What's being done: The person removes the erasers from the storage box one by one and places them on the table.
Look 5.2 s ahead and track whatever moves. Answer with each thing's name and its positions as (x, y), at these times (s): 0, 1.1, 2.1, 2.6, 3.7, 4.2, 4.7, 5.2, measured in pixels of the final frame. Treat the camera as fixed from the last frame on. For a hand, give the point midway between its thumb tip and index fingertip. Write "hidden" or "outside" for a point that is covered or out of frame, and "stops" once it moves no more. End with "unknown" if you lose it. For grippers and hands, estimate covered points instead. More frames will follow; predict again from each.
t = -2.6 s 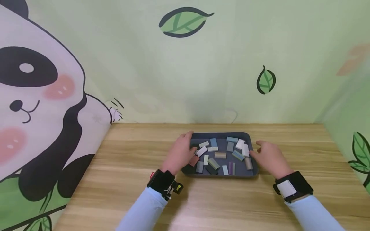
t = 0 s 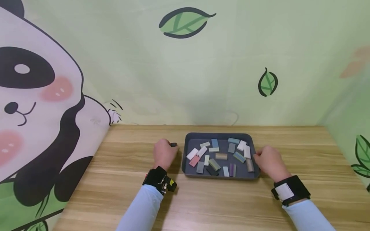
small white eraser: (202, 151) (202, 151) hidden hidden (162, 133) (160, 143) (163, 145) (163, 145)
left hand: (174, 145) (189, 131) (201, 148) (199, 147) (163, 134) (161, 142) (164, 145) (164, 146)

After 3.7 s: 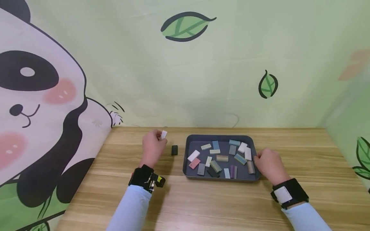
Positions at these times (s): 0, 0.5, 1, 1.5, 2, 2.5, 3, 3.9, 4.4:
small white eraser: (164, 135) (161, 145) (165, 146) (164, 147) stops
left hand: (164, 135) (162, 144) (165, 147) (165, 148) (169, 135) (196, 134) (203, 143) (203, 147) (200, 141)

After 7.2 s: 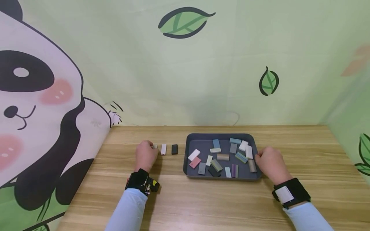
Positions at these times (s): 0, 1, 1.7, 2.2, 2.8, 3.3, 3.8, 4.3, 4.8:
pink eraser: (195, 162) (195, 162) hidden hidden hidden (184, 144) (157, 136) (146, 143) (146, 146)
left hand: (156, 145) (194, 139) (197, 159) (197, 161) (196, 158) (185, 143) (160, 134) (148, 141) (148, 144)

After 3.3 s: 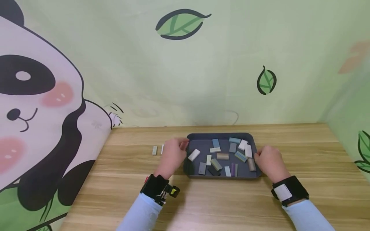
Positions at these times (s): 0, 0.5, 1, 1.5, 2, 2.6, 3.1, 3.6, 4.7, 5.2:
pink eraser: (184, 144) (157, 137) (146, 144) (146, 147) stops
blue-gray eraser: (202, 168) (202, 168) (202, 168) (202, 168) (202, 168) (202, 168) hidden hidden (192, 154) (164, 141)
left hand: (184, 143) (159, 135) (148, 142) (149, 145) (149, 145) (174, 140) (200, 159) (201, 165) (192, 153) (164, 139)

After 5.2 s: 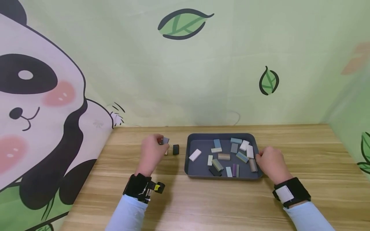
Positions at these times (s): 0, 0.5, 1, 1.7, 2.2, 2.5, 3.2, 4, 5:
blue-gray eraser: (165, 141) (138, 141) (136, 147) (139, 148) (138, 147) (138, 148) stops
large white eraser: (195, 155) (195, 155) (195, 155) (195, 155) (195, 155) (195, 155) (195, 155) hidden (180, 149)
left hand: (166, 139) (141, 138) (139, 145) (141, 146) (140, 144) (147, 136) (193, 142) (198, 154) (179, 147)

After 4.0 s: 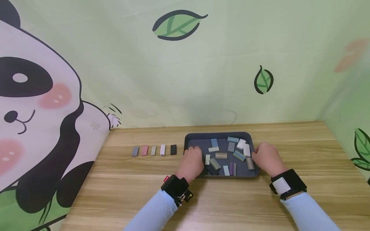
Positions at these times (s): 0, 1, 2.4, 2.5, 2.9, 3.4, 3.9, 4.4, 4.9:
large white eraser: hidden (177, 148) (171, 163) (172, 163) (173, 166) stops
left hand: (196, 154) (177, 147) (172, 163) (172, 163) (172, 151) (202, 145) (221, 150) (222, 153) (219, 155)

